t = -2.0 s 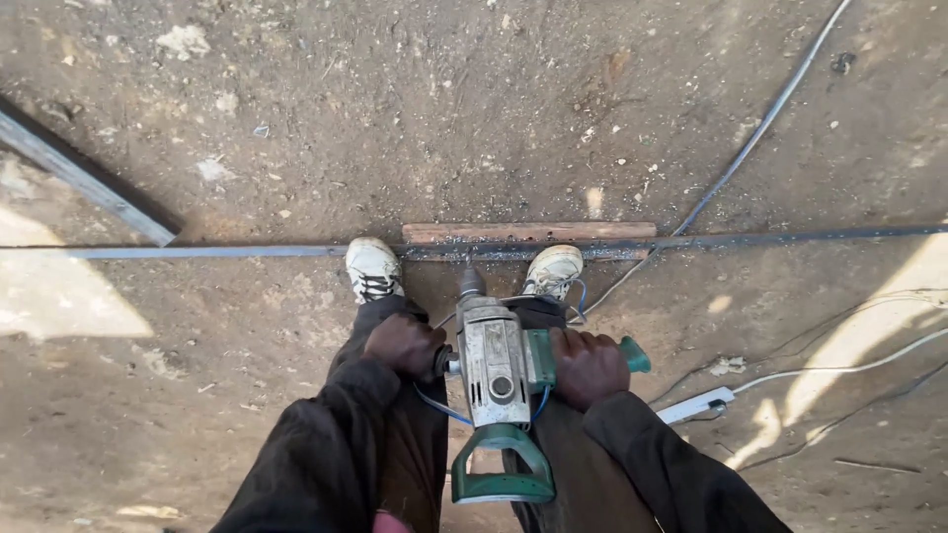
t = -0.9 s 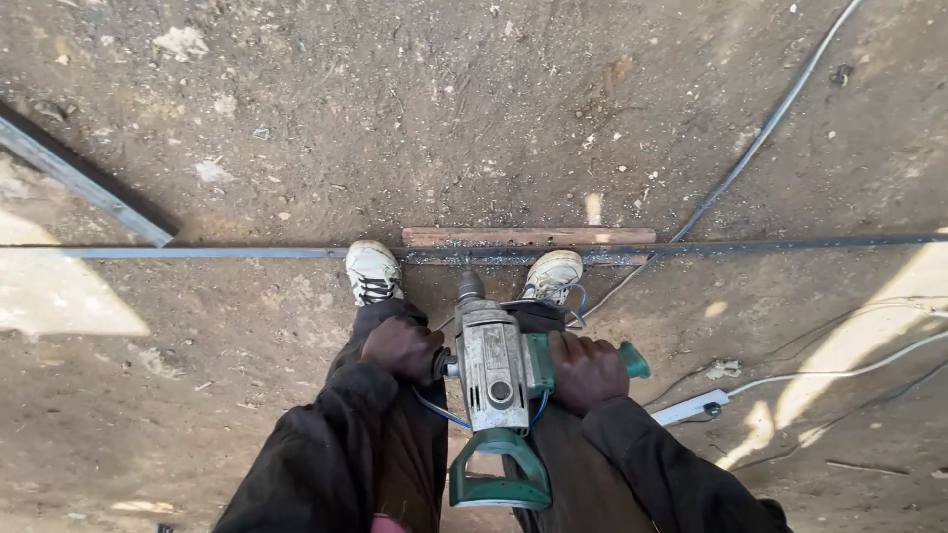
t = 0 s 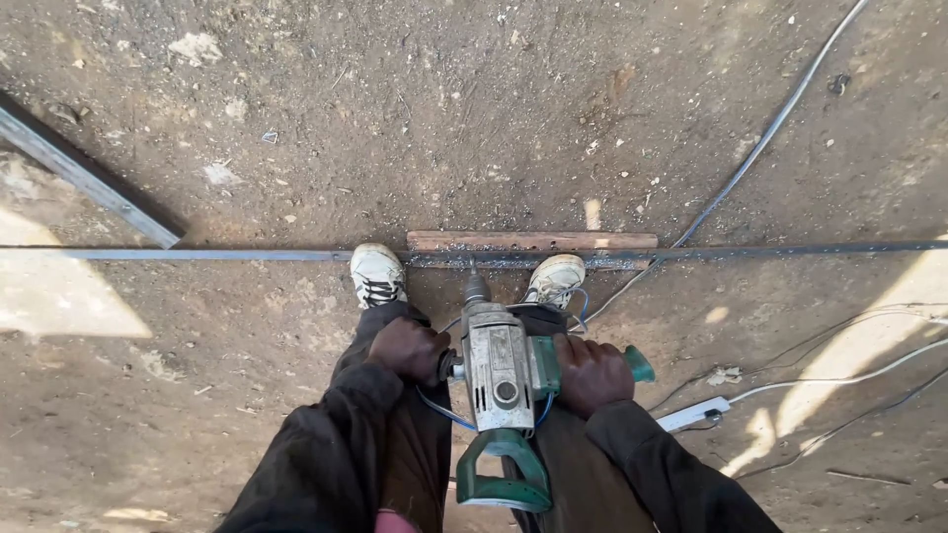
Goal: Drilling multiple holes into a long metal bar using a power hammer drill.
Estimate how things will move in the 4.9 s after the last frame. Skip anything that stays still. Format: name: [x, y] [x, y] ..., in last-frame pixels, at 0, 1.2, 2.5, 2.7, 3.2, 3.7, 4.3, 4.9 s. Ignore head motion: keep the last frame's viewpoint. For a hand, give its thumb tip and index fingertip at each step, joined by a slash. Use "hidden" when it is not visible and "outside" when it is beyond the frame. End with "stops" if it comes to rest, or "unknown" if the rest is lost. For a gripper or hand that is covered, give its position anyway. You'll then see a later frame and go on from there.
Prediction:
green and silver power drill: [499, 372] [495, 369] [522, 379] [527, 373] [531, 374] [528, 374] [515, 372] [517, 368]
left hand: [435, 358]/[428, 348] [431, 366]/[430, 349] [447, 364]/[448, 353] [454, 359]/[460, 345] [457, 355]/[462, 343] [462, 363]/[459, 350] [456, 359]/[461, 339] [460, 368]/[455, 339]
right hand: [547, 366]/[553, 338] [550, 362]/[556, 336] [572, 388]/[574, 350] [576, 386]/[579, 348] [572, 383]/[578, 345] [581, 372]/[586, 357] [575, 374]/[584, 362] [577, 361]/[589, 350]

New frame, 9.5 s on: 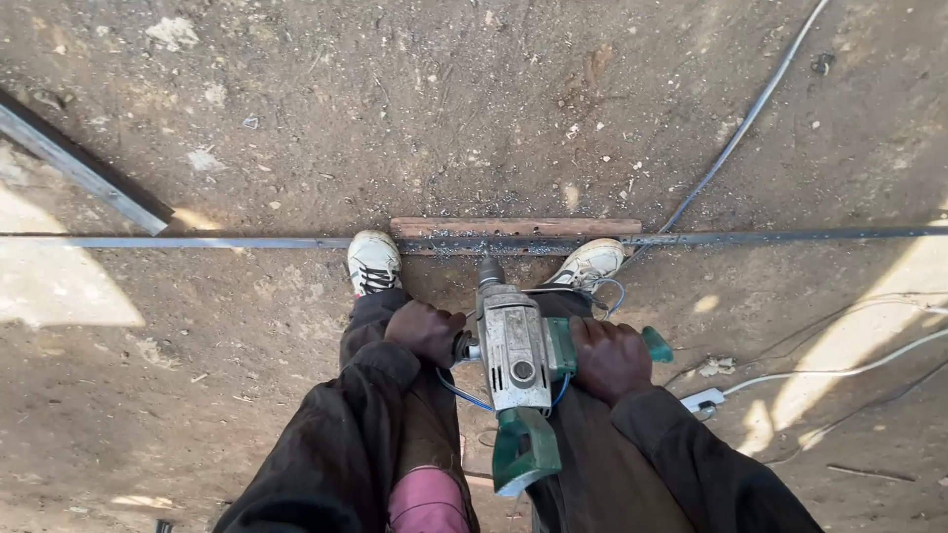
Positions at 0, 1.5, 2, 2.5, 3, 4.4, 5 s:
green and silver power drill: [514, 352] [536, 345] [539, 342] [522, 363] [528, 350] [523, 352] [530, 347]
left hand: [448, 351]/[449, 329] [463, 350]/[468, 338] [463, 337]/[464, 326] [465, 341]/[450, 344] [463, 349]/[458, 320] [464, 350]/[463, 320] [466, 340]/[461, 321]
right hand: [562, 345]/[572, 322] [596, 348]/[587, 314] [594, 361]/[591, 329] [580, 357]/[586, 336] [580, 344]/[587, 329] stops

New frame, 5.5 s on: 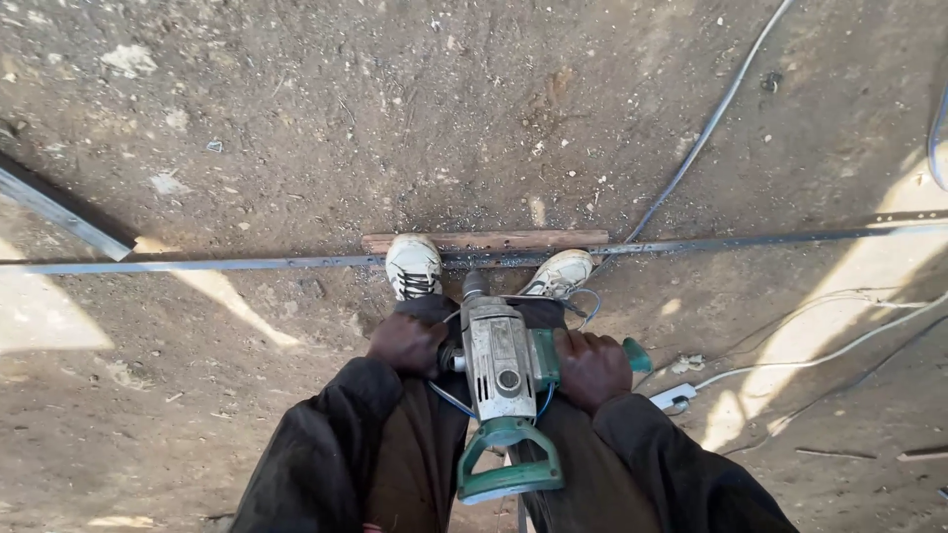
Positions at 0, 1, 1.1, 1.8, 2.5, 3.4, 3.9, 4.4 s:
green and silver power drill: [499, 363] [508, 362] [513, 362] [506, 361] [503, 361] [517, 355] [518, 352] [521, 362]
left hand: [443, 362]/[443, 338] [446, 364]/[444, 336] [445, 366]/[443, 338] [452, 356]/[448, 333] [448, 359]/[445, 336] [455, 356]/[451, 364] [467, 372]/[456, 344] [467, 370]/[456, 348]
right hand: [558, 360]/[564, 336] [561, 359]/[568, 338] [560, 359]/[568, 340] [557, 359]/[568, 337] [557, 354]/[568, 334] [583, 339]/[572, 319] [581, 343]/[578, 320] [583, 349]/[582, 333]

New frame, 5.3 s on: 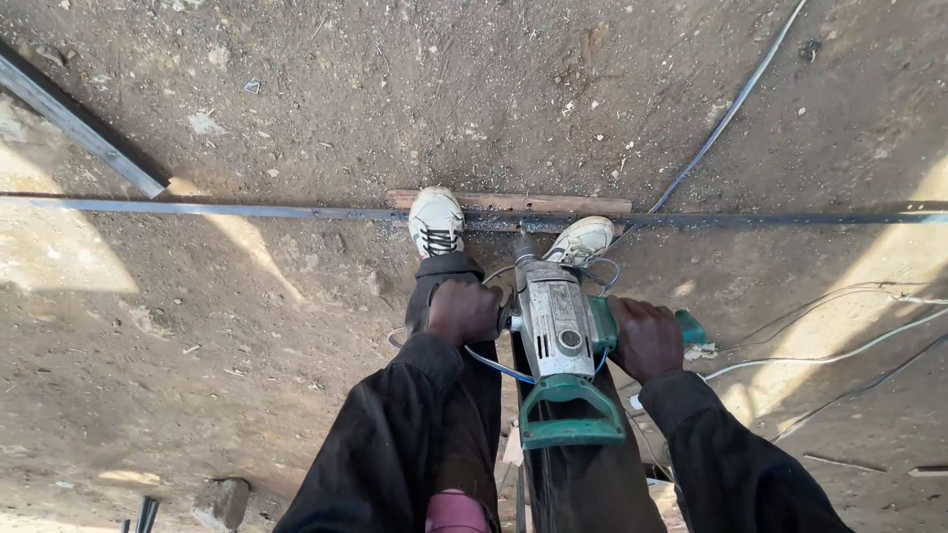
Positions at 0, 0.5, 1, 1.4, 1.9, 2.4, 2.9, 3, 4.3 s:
green and silver power drill: [558, 324] [551, 323] [547, 342] [550, 326] stops
left hand: [494, 311]/[488, 307] [486, 297]/[480, 300] [489, 323]/[473, 320] [494, 314]/[492, 299] stops
right hand: [608, 336]/[608, 300] [600, 341]/[602, 305] [599, 345]/[606, 319] [602, 324]/[615, 315] [600, 324]/[612, 306] [606, 323]/[614, 300] stops

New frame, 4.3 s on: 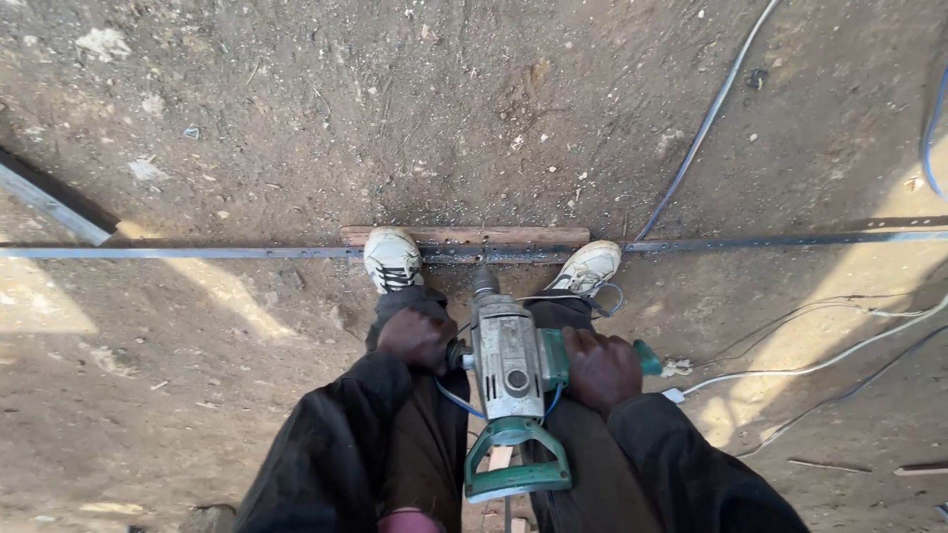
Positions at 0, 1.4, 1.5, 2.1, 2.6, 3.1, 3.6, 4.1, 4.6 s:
green and silver power drill: [508, 361] [510, 358] [516, 359] [504, 361] [514, 359] [518, 360] [519, 355] [520, 350] [532, 362]
left hand: [450, 353]/[445, 336] [454, 352]/[445, 335] [455, 352]/[447, 335] [456, 347]/[448, 335] [453, 354]/[446, 336] [450, 358]/[446, 336] [454, 360]/[450, 334] [463, 365]/[455, 338] [470, 370]/[449, 370]
right hand: [560, 362]/[568, 331] [561, 359]/[569, 330] [560, 361]/[567, 330] [560, 359]/[568, 328] [559, 360]/[569, 332] [563, 357]/[573, 334] [570, 357]/[575, 332] [586, 344]/[578, 318] [592, 366]/[589, 344]

